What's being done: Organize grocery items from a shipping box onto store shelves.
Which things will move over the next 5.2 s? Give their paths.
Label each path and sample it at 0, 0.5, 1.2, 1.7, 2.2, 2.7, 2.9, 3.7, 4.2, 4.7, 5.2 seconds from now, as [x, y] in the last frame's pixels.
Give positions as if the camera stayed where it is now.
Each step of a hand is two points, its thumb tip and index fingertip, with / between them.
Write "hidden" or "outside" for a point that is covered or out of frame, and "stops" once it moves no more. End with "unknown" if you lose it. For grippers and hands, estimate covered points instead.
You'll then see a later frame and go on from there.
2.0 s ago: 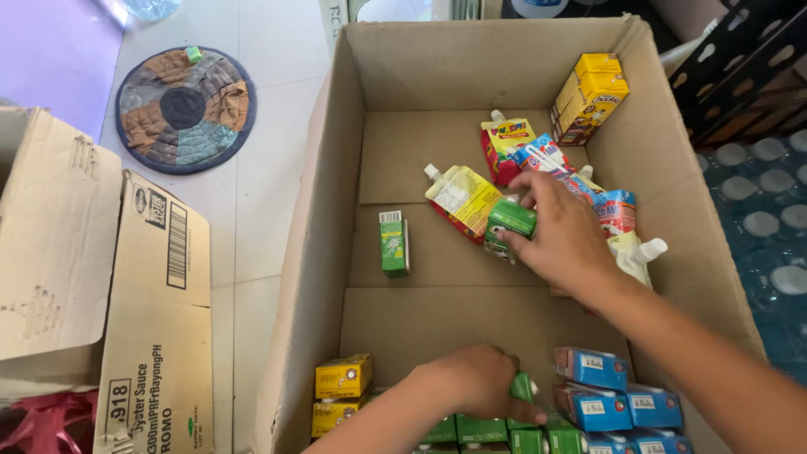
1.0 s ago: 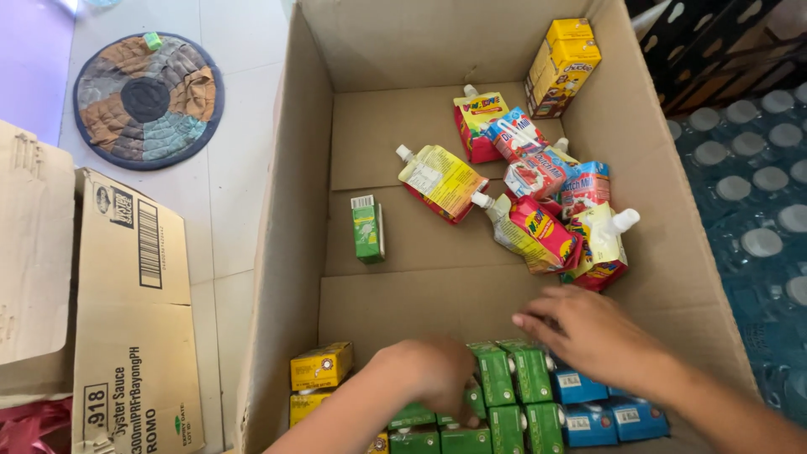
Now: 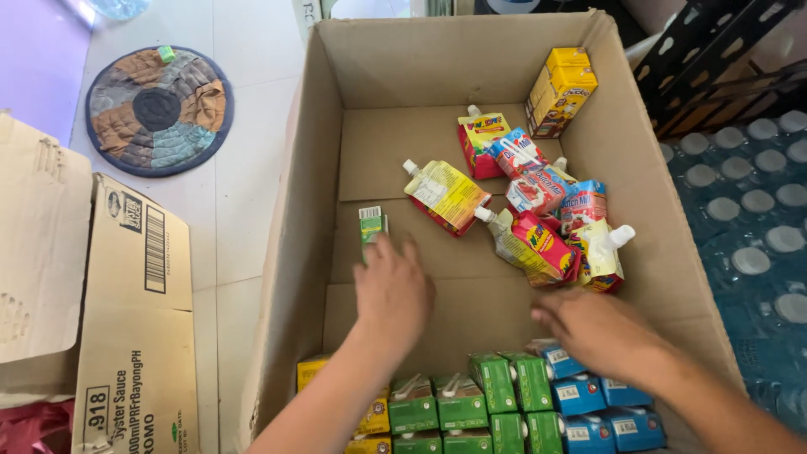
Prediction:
green drink carton: [372, 228] [375, 230] [376, 228] [473, 312] [458, 366] [443, 368] stops
blue and pink Dutch Mill carton: [537, 190] [537, 190] [537, 190] [537, 190] [537, 190] [537, 190] [537, 184] [483, 249] [492, 263] [635, 345] [618, 355]
yellow and red spout pouch: [533, 246] [533, 246] [533, 246] [533, 246] [533, 246] [525, 235] [499, 230] [329, 230] [346, 245] stops
left hand: [423, 282]/[402, 232] [409, 245]/[390, 225] [404, 260]/[399, 239] [472, 331]/[459, 289] [479, 391]/[455, 344] [475, 303]/[447, 284] [471, 311]/[449, 291] [381, 267]/[362, 249] [446, 293]/[432, 286] [533, 354]/[519, 344] [552, 417]/[538, 339]
right hand: [537, 315]/[537, 306] [534, 291]/[540, 279] [531, 300]/[539, 284] [533, 307]/[540, 289] [535, 309]/[538, 289] [545, 267]/[562, 215] [509, 253]/[529, 207] [472, 222]/[477, 185] [501, 292]/[514, 240] [640, 371]/[619, 308] [623, 382]/[572, 326]

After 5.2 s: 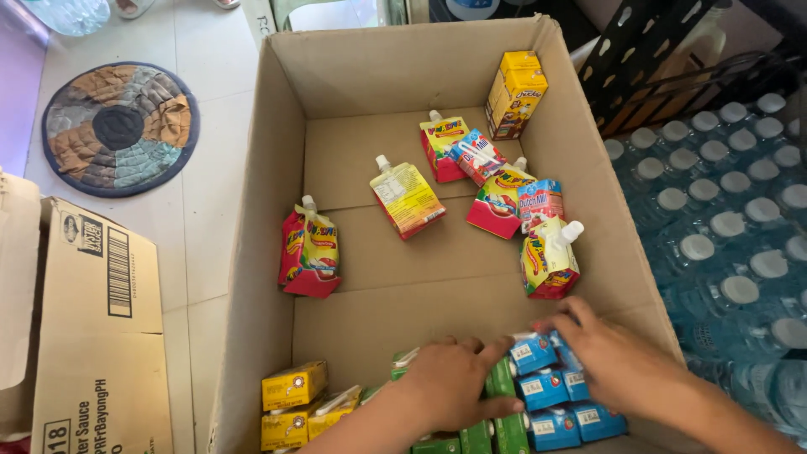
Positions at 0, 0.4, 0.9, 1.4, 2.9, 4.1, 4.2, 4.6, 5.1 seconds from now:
blue and pink Dutch Mill carton: [478, 156] [478, 156] [478, 156] [478, 156] [478, 156] [493, 241] [494, 260] [522, 294] [531, 321]
yellow and red spout pouch: [550, 260] [550, 260] [550, 260] [550, 260] [350, 232] [351, 240] stops
left hand: [519, 413]/[506, 338] [515, 420]/[509, 345] [513, 419]/[508, 341] [550, 401]/[544, 341] [337, 182]/[335, 173] [486, 240]/[477, 237] [491, 250]/[464, 252] [522, 322]/[510, 272] [525, 345]/[523, 312]
right hand: [587, 375]/[538, 323] [555, 343]/[563, 293] [563, 349]/[585, 348] [591, 343]/[553, 299] [362, 230]/[355, 186] [504, 251]/[503, 231] [508, 290]/[508, 248] [534, 241]/[533, 202] [544, 217]/[519, 188]

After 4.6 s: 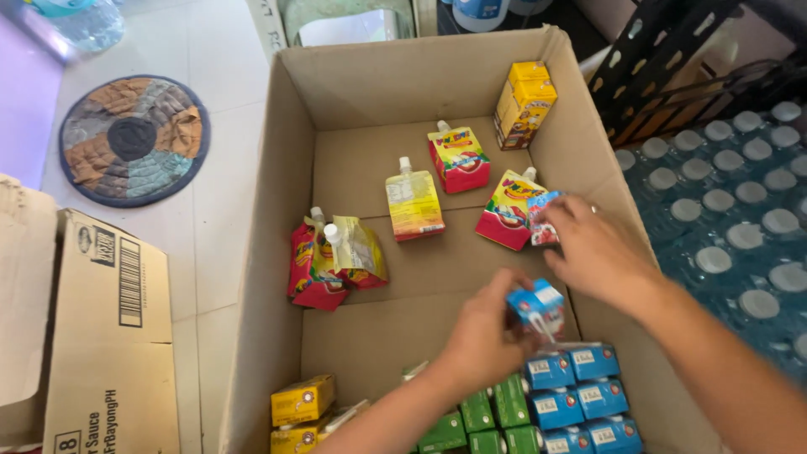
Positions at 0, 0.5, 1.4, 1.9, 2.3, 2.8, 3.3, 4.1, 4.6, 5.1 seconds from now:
blue and pink Dutch Mill carton: [537, 309] [547, 337] [533, 334] [536, 341] [545, 341] stops
blue and pink Dutch Mill carton: [545, 218] [542, 221] [533, 271] [530, 272] [533, 274] [556, 297] [561, 314] [571, 328] [578, 342] [575, 340]
left hand: [538, 339]/[525, 287] [541, 362]/[539, 328] [531, 364]/[527, 315] [511, 349]/[522, 328] [538, 366]/[538, 330] [535, 359]/[538, 328] [536, 366]/[535, 336] [533, 365]/[530, 334] [533, 365]/[524, 334] [544, 350]/[520, 316]
right hand: [549, 255]/[548, 216] [559, 229]/[533, 200] [525, 278]/[560, 263] [545, 281]/[549, 262] [538, 291]/[544, 263] [559, 305]/[580, 285] [553, 307]/[565, 295] [580, 346]/[585, 322] [577, 316]/[568, 303] [582, 338]/[549, 328]

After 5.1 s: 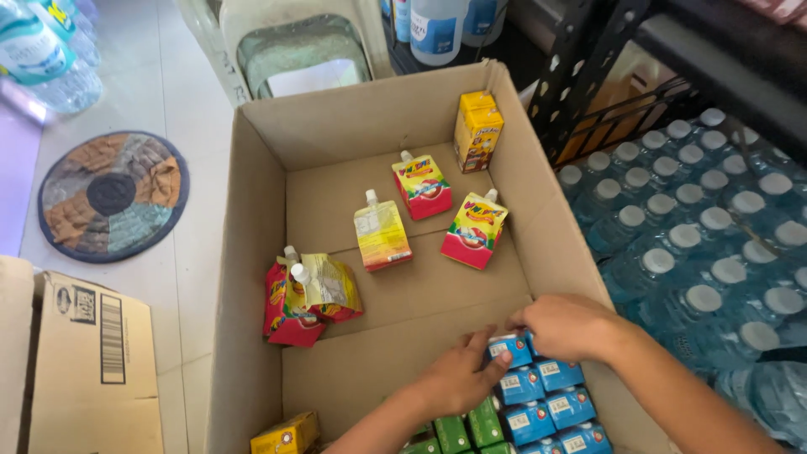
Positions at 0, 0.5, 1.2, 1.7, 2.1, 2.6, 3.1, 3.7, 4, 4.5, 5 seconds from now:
blue and pink Dutch Mill carton: [509, 349] [611, 333] hidden hidden hidden hidden hidden hidden hidden hidden hidden
yellow and red spout pouch: [329, 288] [329, 288] hidden hidden hidden hidden [348, 274] [313, 285] [310, 286] [323, 296] [323, 296]
yellow and red spout pouch: [475, 230] [475, 230] [475, 230] [475, 230] [475, 230] [475, 230] [491, 218] [404, 263] [382, 280] [401, 286] [407, 289]
yellow and red spout pouch: [381, 235] [381, 235] [381, 235] [381, 235] [381, 235] [381, 235] [381, 235] [363, 229] [344, 224] stops
left hand: [507, 356]/[487, 325] [597, 311]/[587, 239] outside [591, 205]/[596, 181] [459, 213]/[463, 203] [474, 205]/[462, 171] [352, 267]/[352, 244] [354, 279]/[332, 260] [351, 283]/[334, 254] [429, 315]/[414, 253] [429, 325]/[422, 269]
right hand: [541, 340]/[513, 334] [692, 371]/[665, 314] unknown

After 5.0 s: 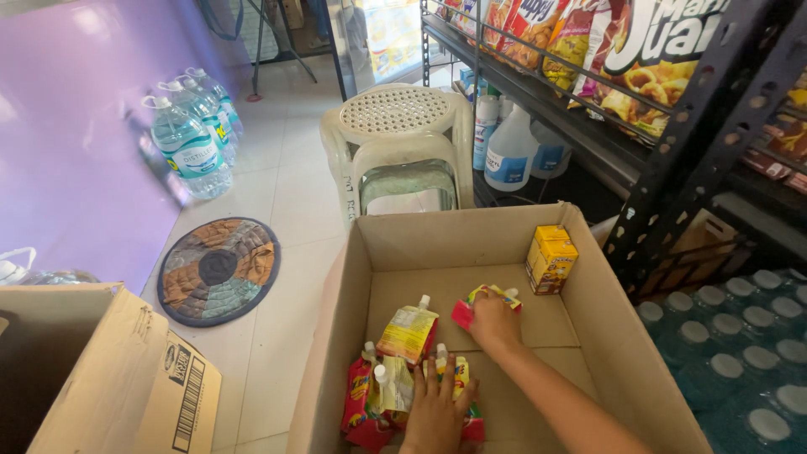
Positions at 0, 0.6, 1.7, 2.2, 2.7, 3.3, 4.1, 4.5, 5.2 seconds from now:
yellow and red spout pouch: [362, 404] [362, 404] hidden hidden hidden hidden [343, 378] [347, 386] [354, 400]
yellow and red spout pouch: [393, 386] [393, 386] [446, 349] hidden outside outside hidden hidden outside
yellow and red spout pouch: [459, 396] [445, 412] hidden hidden hidden hidden [433, 408] [431, 420] [601, 429]
yellow and red spout pouch: [483, 306] [399, 347] [643, 371] hidden outside outside hidden hidden hidden
left hand: [477, 440]/[474, 378] [372, 343]/[364, 336] [428, 363]/[416, 287] unknown
right hand: [479, 312]/[482, 299] [417, 361]/[417, 361] [554, 377]/[581, 283] unknown

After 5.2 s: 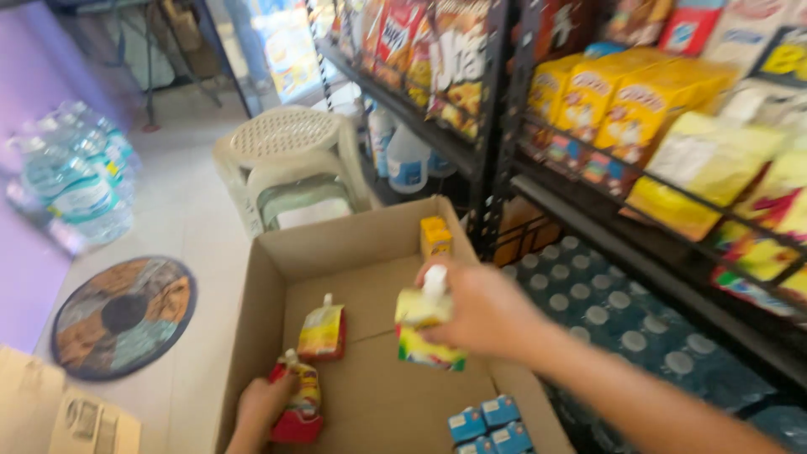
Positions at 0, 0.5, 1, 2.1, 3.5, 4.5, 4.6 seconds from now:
yellow and red spout pouch: [296, 400] [532, 186] [747, 114] [726, 143] [731, 178] [766, 166] [780, 170]
yellow and red spout pouch: [430, 328] outside outside outside outside outside outside
left hand: [294, 377]/[277, 394] [540, 179]/[511, 151] [767, 134]/[724, 71] [702, 154]/[728, 72] outside/[669, 135] [802, 182]/[722, 139] [781, 207]/[715, 148]
right hand: [425, 338]/[427, 290] outside outside outside outside outside outside

